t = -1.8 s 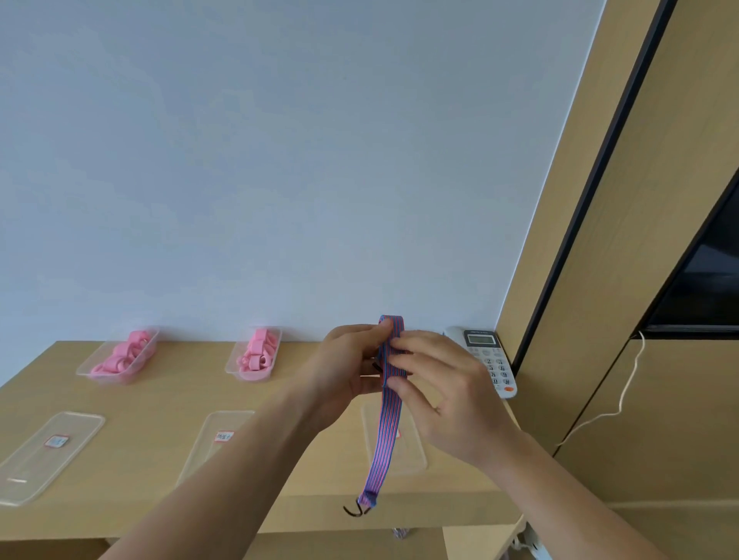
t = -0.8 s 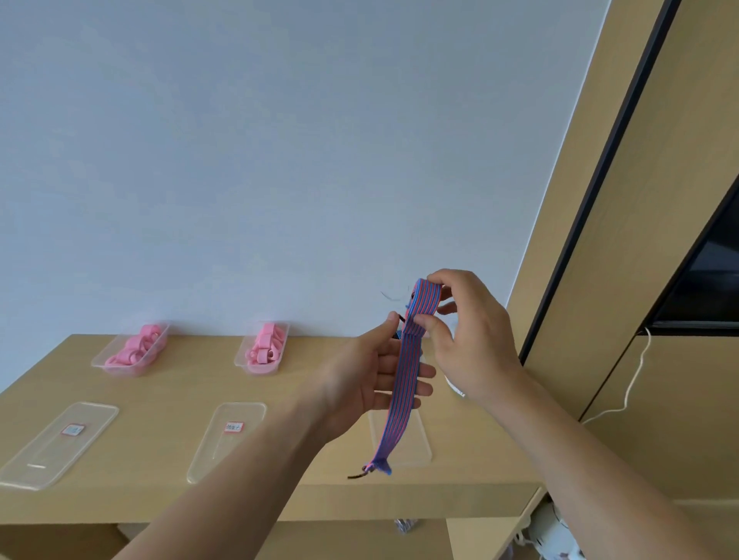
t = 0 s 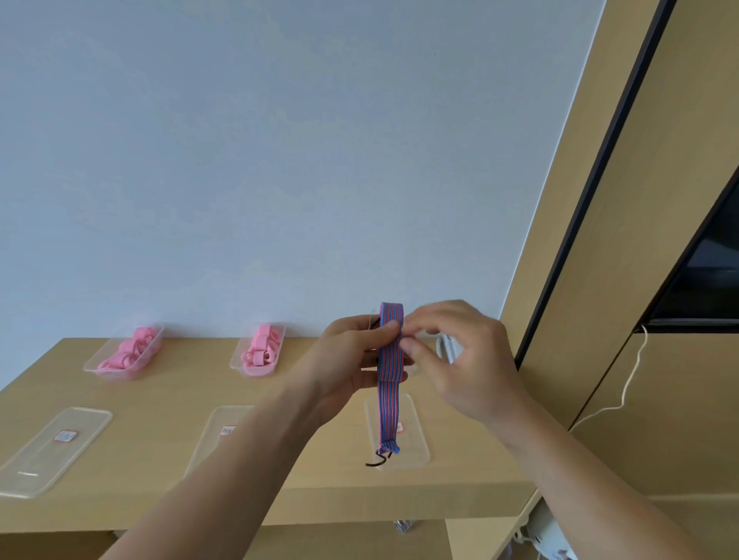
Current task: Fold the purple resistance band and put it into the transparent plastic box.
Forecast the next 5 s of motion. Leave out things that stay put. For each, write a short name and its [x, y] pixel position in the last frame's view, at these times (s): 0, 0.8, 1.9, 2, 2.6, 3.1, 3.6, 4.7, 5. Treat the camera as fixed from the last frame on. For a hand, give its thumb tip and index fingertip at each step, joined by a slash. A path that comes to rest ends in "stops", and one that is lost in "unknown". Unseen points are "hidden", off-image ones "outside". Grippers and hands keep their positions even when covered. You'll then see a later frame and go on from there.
purple striped resistance band with hooks: [390, 360] [412, 344] [372, 345] [375, 334] [358, 310] [335, 306] [321, 340] [401, 346] [395, 353]
left hand: [398, 327]/[409, 335] [395, 312]/[420, 351] [368, 313]/[389, 342] [366, 310]/[388, 342] [355, 337]/[364, 341] [331, 332]/[341, 340] [324, 317]/[330, 331] [385, 336]/[384, 340] [381, 348]/[379, 342]
right hand: [405, 338]/[404, 327] [425, 301]/[423, 283] [379, 317]/[377, 296] [381, 303]/[381, 284] [366, 297]/[368, 258] [341, 296]/[344, 264] [334, 354]/[318, 336] [409, 357]/[404, 342] [408, 356]/[395, 346]

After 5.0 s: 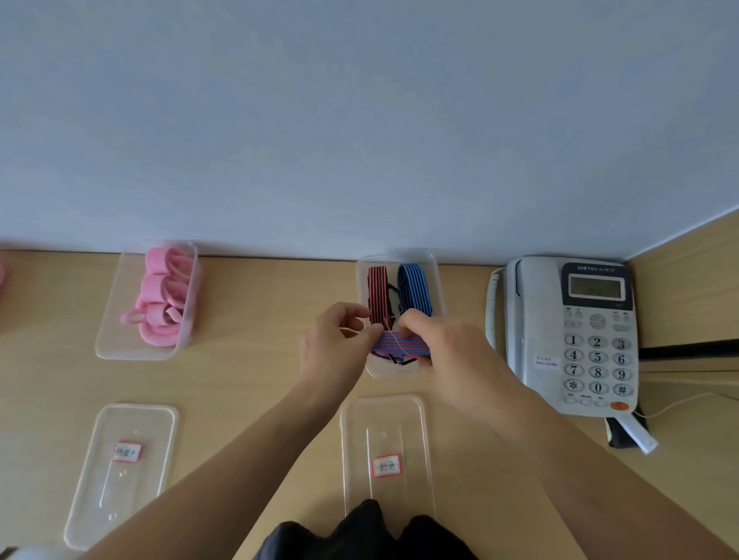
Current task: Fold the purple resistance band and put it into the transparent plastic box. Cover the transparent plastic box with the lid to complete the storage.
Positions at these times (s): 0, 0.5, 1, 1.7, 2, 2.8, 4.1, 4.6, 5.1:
purple striped resistance band with hooks: [401, 345] [402, 343] [411, 340] [416, 337] [421, 334] [411, 347] [379, 349] stops
clear plastic lid with label: [387, 462] [387, 462] [387, 462] [387, 462] [387, 462] [387, 462] [405, 298] [404, 305] [404, 314]
left hand: [376, 324]/[371, 313] [381, 337]/[378, 315] [396, 345]/[396, 329] [396, 344]/[395, 332] [398, 341]/[396, 337] [364, 340]/[378, 322] [367, 286]/[363, 286] [377, 292]/[368, 294] [370, 295]/[365, 298]
right hand: [427, 355]/[402, 337] [430, 373]/[399, 328] [432, 380]/[426, 327] [438, 341]/[431, 321] [439, 341]/[431, 323] [419, 407]/[428, 379] [356, 323]/[392, 271] [360, 326]/[393, 273] [377, 329]/[408, 275]

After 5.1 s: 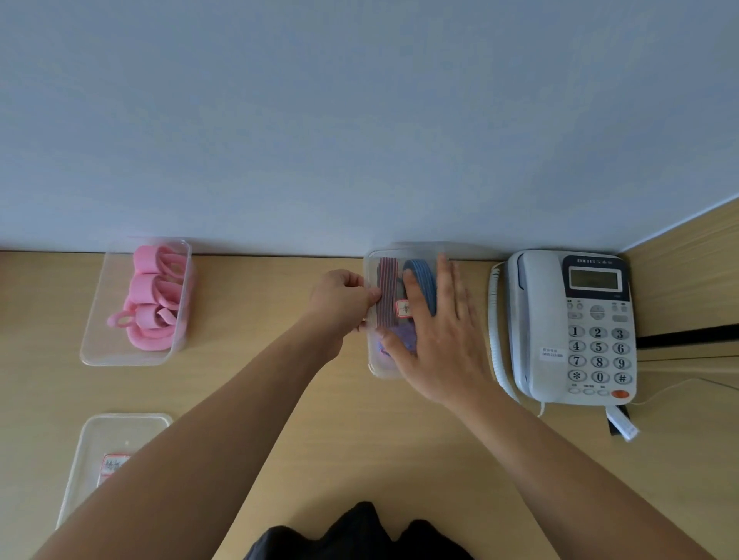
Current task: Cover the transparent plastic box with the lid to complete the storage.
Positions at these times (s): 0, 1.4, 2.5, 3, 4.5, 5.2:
clear plastic lid with label: [111, 464] [111, 464] [111, 464] [111, 464] [143, 293] [141, 320]
left hand: [374, 291]/[369, 294] [375, 299]/[371, 251] [363, 324]/[349, 268] [166, 357]/[164, 332] [109, 283]/[109, 286] [110, 305]/[101, 308]
right hand: [384, 326]/[413, 270] [354, 370]/[416, 292] [360, 345]/[419, 274] [289, 360]/[334, 321] [76, 310]/[131, 259] [104, 316]/[144, 271]

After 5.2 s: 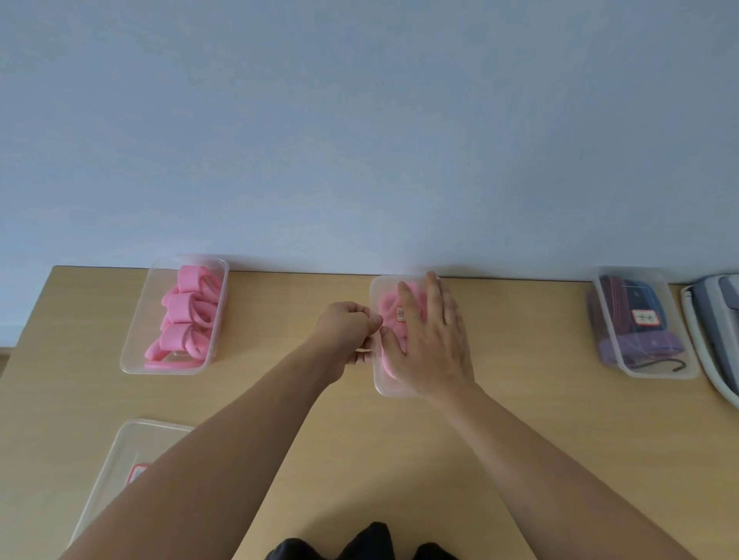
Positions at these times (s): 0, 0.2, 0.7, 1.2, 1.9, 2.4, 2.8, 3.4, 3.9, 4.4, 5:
clear plastic lid with label: [406, 333] [407, 333] [409, 334] [410, 333] [411, 315] stops
clear plastic lid with label: [132, 472] [132, 472] [132, 472] [132, 472] [132, 472] [132, 472] [132, 472] [133, 493] [174, 334] [195, 310] [190, 340]
left hand: [379, 319]/[376, 321] [378, 318]/[368, 300] [379, 315]/[374, 266] [382, 315]/[376, 268] [381, 298]/[372, 258] [323, 327]/[322, 307] [102, 423]/[110, 399] [4, 491]/[25, 462] [89, 328]/[107, 330] [152, 301]/[149, 304] [147, 333]/[141, 332]
right hand: [389, 328]/[407, 288] [388, 327]/[410, 284] [389, 327]/[410, 285] [377, 359]/[401, 317] [372, 353]/[400, 307] [370, 344]/[398, 294] [185, 457]/[217, 421] [39, 557]/[88, 484] [86, 365]/[146, 314] [122, 325]/[182, 285] [164, 334]/[196, 292]

